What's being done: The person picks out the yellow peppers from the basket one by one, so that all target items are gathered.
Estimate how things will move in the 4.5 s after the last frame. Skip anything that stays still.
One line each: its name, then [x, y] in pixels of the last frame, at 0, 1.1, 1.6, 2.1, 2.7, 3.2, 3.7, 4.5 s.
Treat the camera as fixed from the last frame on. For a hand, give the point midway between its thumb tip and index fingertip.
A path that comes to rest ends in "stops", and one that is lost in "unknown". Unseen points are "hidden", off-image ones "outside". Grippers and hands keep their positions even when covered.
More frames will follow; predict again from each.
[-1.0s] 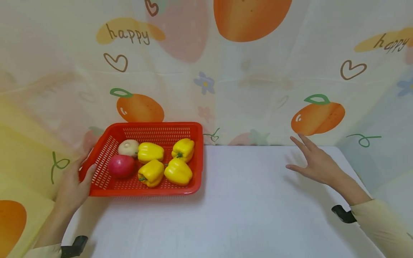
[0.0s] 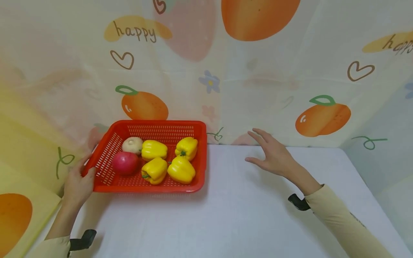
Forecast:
yellow bell pepper: [181, 170] [181, 170] [181, 170] [181, 170] [179, 171] [177, 171] [174, 171] [171, 168]
right hand: [244, 146] [209, 133] [187, 140] [171, 153] [165, 166] stops

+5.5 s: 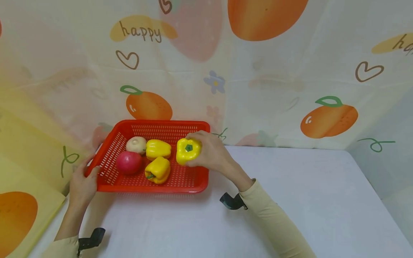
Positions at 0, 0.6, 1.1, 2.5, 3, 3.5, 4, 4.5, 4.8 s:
yellow bell pepper: [188, 151] [208, 139] [227, 137] [236, 145] stops
right hand: [181, 151] [201, 138] [220, 137] [232, 143] [233, 143] [231, 135] [211, 135] [193, 138] [181, 144]

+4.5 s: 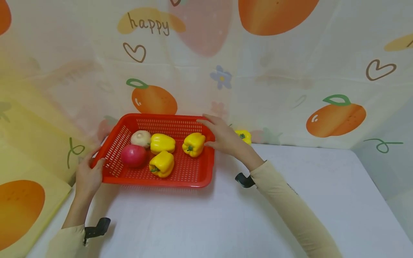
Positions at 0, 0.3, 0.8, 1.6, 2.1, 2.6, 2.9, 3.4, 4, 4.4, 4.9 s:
yellow bell pepper: [194, 145] [194, 145] [191, 146] [189, 147] [182, 151] [182, 147] [185, 145] [197, 138] [228, 129] [249, 126] [265, 128]
right hand: [198, 133] [186, 139] [181, 145] [183, 147] [176, 151] [176, 148] [180, 146] [192, 140] [222, 130] [243, 128] [258, 130]

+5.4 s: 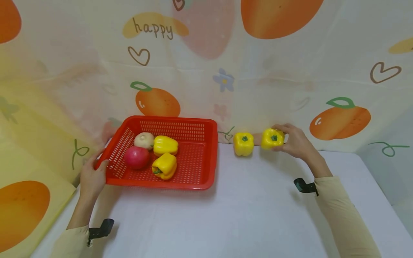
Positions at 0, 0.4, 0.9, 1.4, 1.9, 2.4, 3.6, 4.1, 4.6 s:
right hand: [268, 139] [270, 142] [272, 143] [273, 143] [276, 140] [270, 134] [220, 142] [191, 153] [168, 159]

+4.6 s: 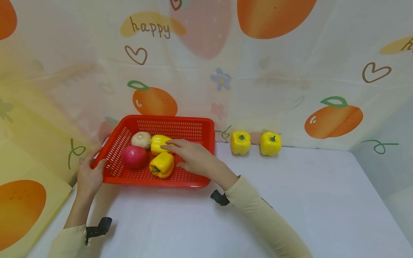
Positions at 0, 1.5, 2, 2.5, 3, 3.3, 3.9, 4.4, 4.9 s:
yellow bell pepper: [162, 165] [161, 167] [167, 167] [176, 162] [186, 156] [195, 149] [225, 135] [259, 128] [288, 129]
right hand: [166, 158] [153, 167] [162, 167] [172, 163] [182, 156] [191, 150] [218, 136] [253, 129] [282, 130]

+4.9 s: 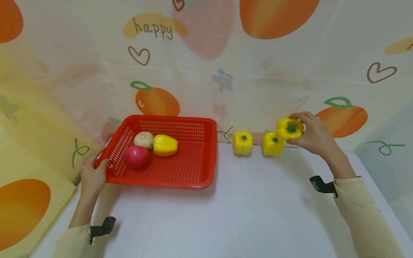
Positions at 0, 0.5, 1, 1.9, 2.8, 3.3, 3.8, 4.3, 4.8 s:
yellow bell pepper: [290, 129] [302, 138] [299, 147] stops
right hand: [284, 131] [295, 139] [295, 145] [295, 134] [241, 123] [214, 123] [192, 128] [167, 128] [148, 137]

